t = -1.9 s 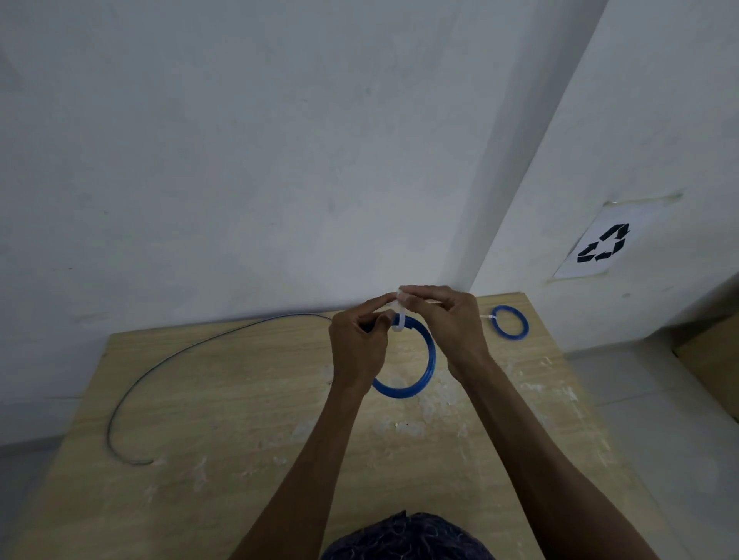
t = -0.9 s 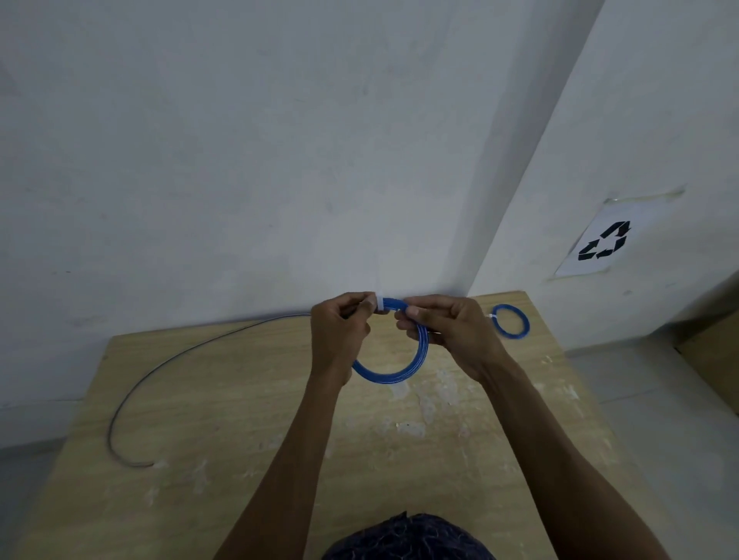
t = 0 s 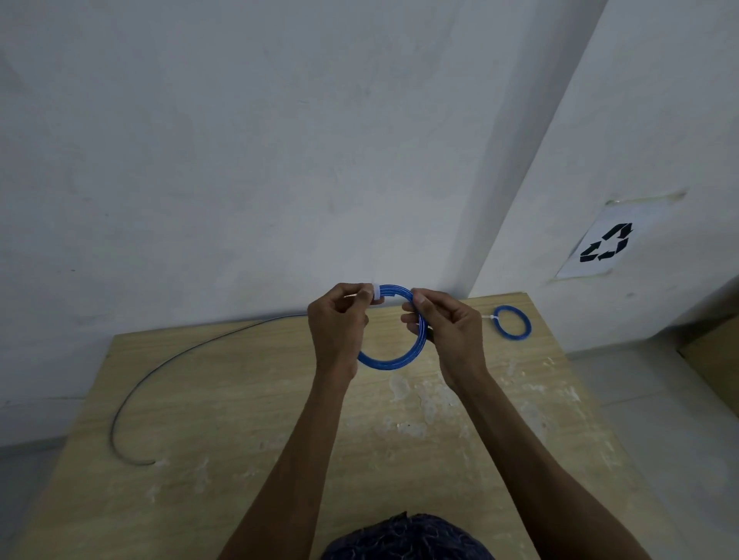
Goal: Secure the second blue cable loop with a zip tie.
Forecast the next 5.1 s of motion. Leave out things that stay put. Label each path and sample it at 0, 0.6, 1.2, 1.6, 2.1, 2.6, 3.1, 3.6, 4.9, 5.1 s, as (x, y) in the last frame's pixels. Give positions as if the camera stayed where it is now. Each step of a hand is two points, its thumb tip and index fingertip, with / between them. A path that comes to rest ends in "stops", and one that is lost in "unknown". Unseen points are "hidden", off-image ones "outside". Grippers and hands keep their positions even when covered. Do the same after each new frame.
blue cable coil: (388, 328) (395, 337) (400, 338) (398, 335) (405, 340) (405, 338) (401, 337) (390, 326) (389, 306) (391, 308)
white zip tie: (376, 286) (383, 291) (390, 295) (390, 290) (399, 282) (403, 283) (393, 283) (379, 284) (384, 266) (385, 266)
left hand: (370, 286)/(374, 287) (375, 293)/(383, 296) (386, 300)/(388, 296) (389, 299)/(385, 286) (398, 303)/(398, 287) (404, 293)/(406, 287) (392, 294)/(396, 290) (372, 286)/(378, 284) (354, 286)/(366, 274) (356, 287)/(370, 274)
right hand: (420, 298)/(412, 292) (409, 302)/(406, 292) (408, 300)/(406, 290) (406, 297)/(404, 288) (407, 265)/(396, 277) (400, 267)/(394, 270) (394, 264)/(389, 268) (399, 296)/(398, 279) (418, 278)/(410, 285) (413, 283)/(412, 287)

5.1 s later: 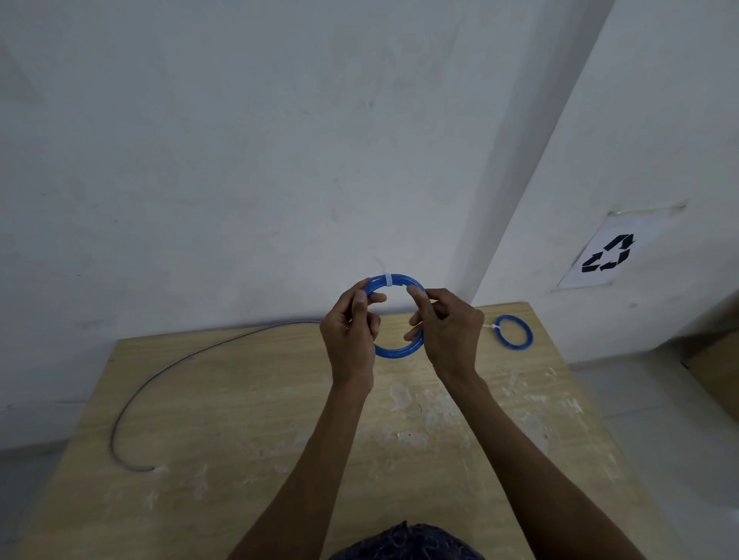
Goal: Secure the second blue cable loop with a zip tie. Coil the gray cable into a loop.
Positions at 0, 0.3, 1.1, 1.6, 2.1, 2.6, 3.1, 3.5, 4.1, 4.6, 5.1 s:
blue cable coil: (393, 316) (395, 316) (408, 324) (414, 333) (430, 319) (523, 325) (512, 332) stops
gray cable: (184, 359) (184, 359) (184, 359) (184, 359) (184, 359) (184, 359) (184, 359) (184, 359) (184, 359) (184, 359) (243, 336)
white zip tie: (387, 275) (387, 277) (399, 284) (412, 284) (418, 284) (496, 314) (491, 325) stops
left hand: (358, 295)/(372, 282) (360, 297)/(373, 286) (392, 288)/(400, 287) (408, 292)/(412, 287) (406, 295)/(422, 290) (503, 322)/(492, 306) (497, 324)/(492, 324) (497, 327)/(487, 316) (500, 329)/(481, 317) (412, 368)/(399, 348) (356, 389)/(358, 388)
right hand: (415, 291)/(414, 295) (427, 280)/(413, 296) (428, 279)/(420, 289) (414, 268)/(408, 279) (458, 320)/(455, 311) (536, 320)/(540, 313) (526, 328)/(526, 323) (513, 334)/(530, 321) (513, 334)/(531, 322) (487, 376)/(509, 366) (389, 393)/(385, 356)

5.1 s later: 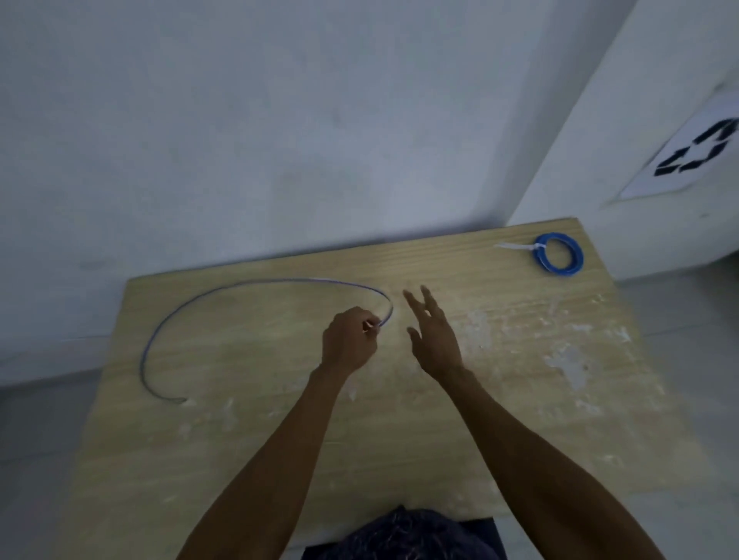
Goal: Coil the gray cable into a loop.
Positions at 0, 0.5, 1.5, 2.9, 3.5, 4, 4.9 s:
gray cable: (225, 286) (226, 333) (311, 310) (318, 230) (357, 169) (350, 194) (348, 221)
left hand: (376, 327)/(378, 326) (370, 312)/(369, 285) (336, 251)/(344, 262) (322, 181)/(326, 163) (326, 119)/(322, 105) (310, 177)/(311, 166) (322, 195)/(329, 183)
right hand: (412, 329)/(407, 291) (385, 240)/(386, 250) (440, 173)/(436, 188) (390, 171)/(388, 164) (359, 228)/(352, 235) (401, 203)/(388, 194) (383, 217)/(380, 188)

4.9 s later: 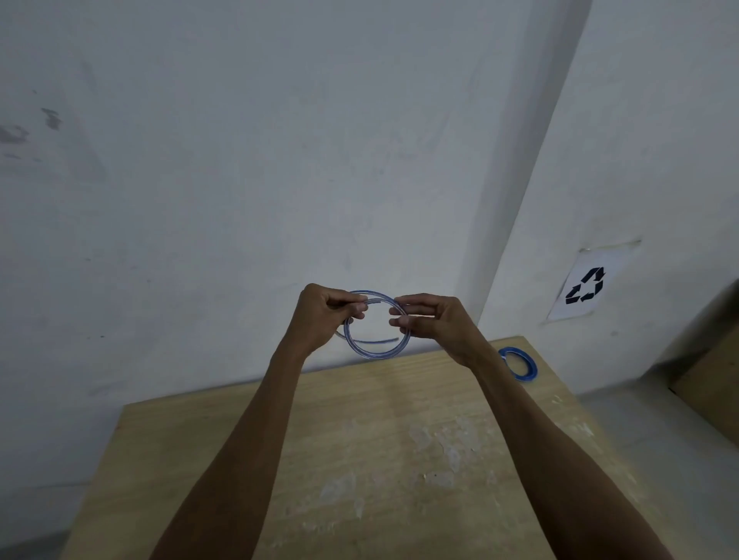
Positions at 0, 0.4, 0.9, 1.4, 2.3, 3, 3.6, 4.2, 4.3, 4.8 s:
gray cable: (376, 324) (376, 327) (389, 338) (389, 344) (374, 306) (377, 324) (367, 292) (376, 297) (374, 302) (375, 308)
left hand: (359, 308)/(363, 301) (363, 305)/(359, 297) (376, 311)/(377, 299) (381, 318)/(382, 312) (350, 293)/(348, 286) (355, 307)/(358, 300) (347, 289)/(345, 286) (353, 292)/(350, 286) (350, 296)/(348, 289) (347, 302)/(350, 296)
right hand: (401, 321)/(397, 303) (402, 313)/(398, 299) (393, 307)/(391, 298) (389, 310)/(388, 303) (392, 320)/(390, 301) (404, 294)/(397, 293) (389, 337)/(408, 354) (408, 342)/(402, 335) (422, 325)/(415, 323) (417, 300)/(418, 289)

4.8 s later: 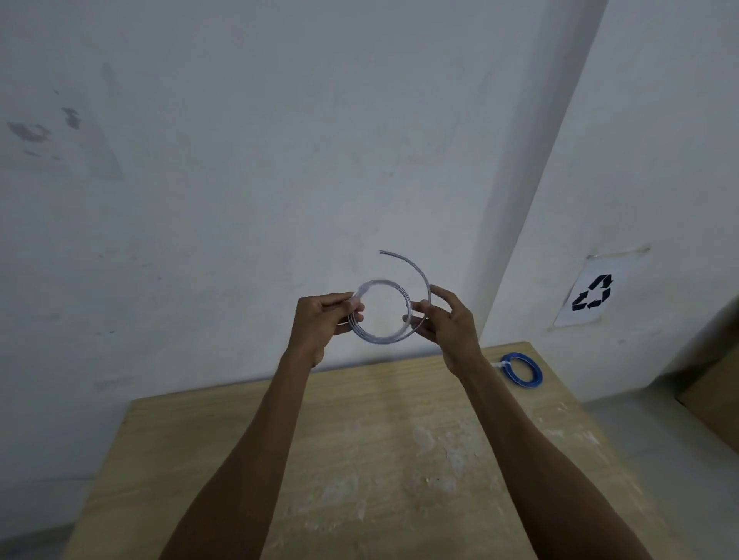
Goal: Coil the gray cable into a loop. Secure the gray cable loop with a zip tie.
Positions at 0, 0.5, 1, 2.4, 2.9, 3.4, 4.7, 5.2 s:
gray cable: (382, 309) (381, 316) (384, 321) (400, 320) (399, 325) (370, 347) (288, 462) (389, 394)
white zip tie: hidden hidden hidden hidden hidden hidden (334, 474) (391, 378)
left hand: (354, 303)/(358, 298) (359, 305)/(362, 300) (370, 298)/(373, 291) (388, 290)/(386, 270) (383, 285)/(389, 286) (354, 312)/(359, 313) (263, 439)/(267, 432) (372, 359)/(374, 353)
right hand: (425, 303)/(426, 292) (416, 301)/(413, 284) (413, 303)/(407, 293) (421, 299)/(416, 290) (416, 305)/(413, 293) (387, 324)/(385, 314) (342, 460)/(336, 458) (395, 350)/(389, 351)

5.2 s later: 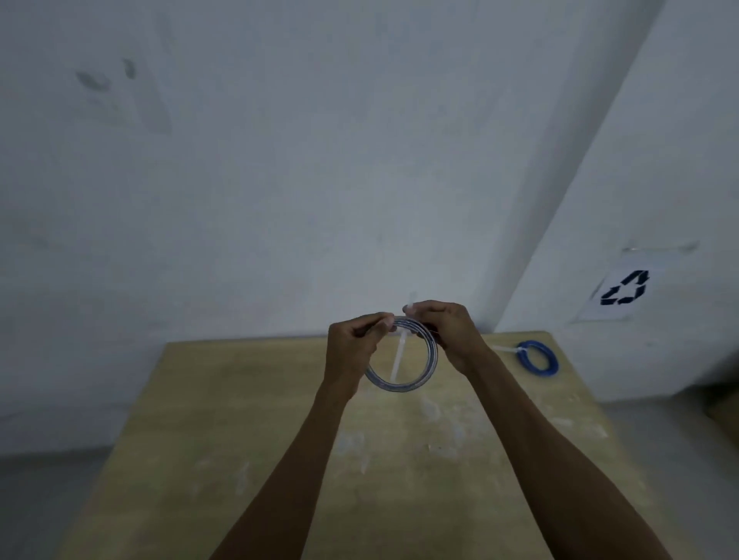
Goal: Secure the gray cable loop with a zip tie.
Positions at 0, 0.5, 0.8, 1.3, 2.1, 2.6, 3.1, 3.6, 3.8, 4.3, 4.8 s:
gray cable: (400, 354) (429, 338) (412, 321) (403, 322) (403, 315) (403, 316) (402, 315) (401, 317) (401, 318) (402, 323) (410, 325)
white zip tie: (403, 341) (430, 318) (413, 304) (403, 293) (401, 278) (402, 278) (402, 277) (401, 279) (402, 280) (404, 283) (417, 272)
left hand: (387, 320)/(389, 316) (418, 300)/(422, 303) (399, 288)/(402, 286) (384, 296)/(391, 292) (388, 283)/(389, 274) (393, 281)/(393, 259) (392, 282)/(392, 259) (389, 281)/(391, 261) (388, 281)/(393, 264) (393, 285)/(400, 266) (399, 285)/(415, 277)
right hand: (410, 315)/(404, 316) (438, 294)/(432, 293) (441, 291)/(434, 268) (399, 299)/(403, 289) (407, 278)/(399, 282) (408, 275)/(403, 275) (408, 277)/(402, 275) (408, 276)/(402, 278) (409, 274)/(403, 276) (406, 261)/(403, 260) (417, 249)/(416, 248)

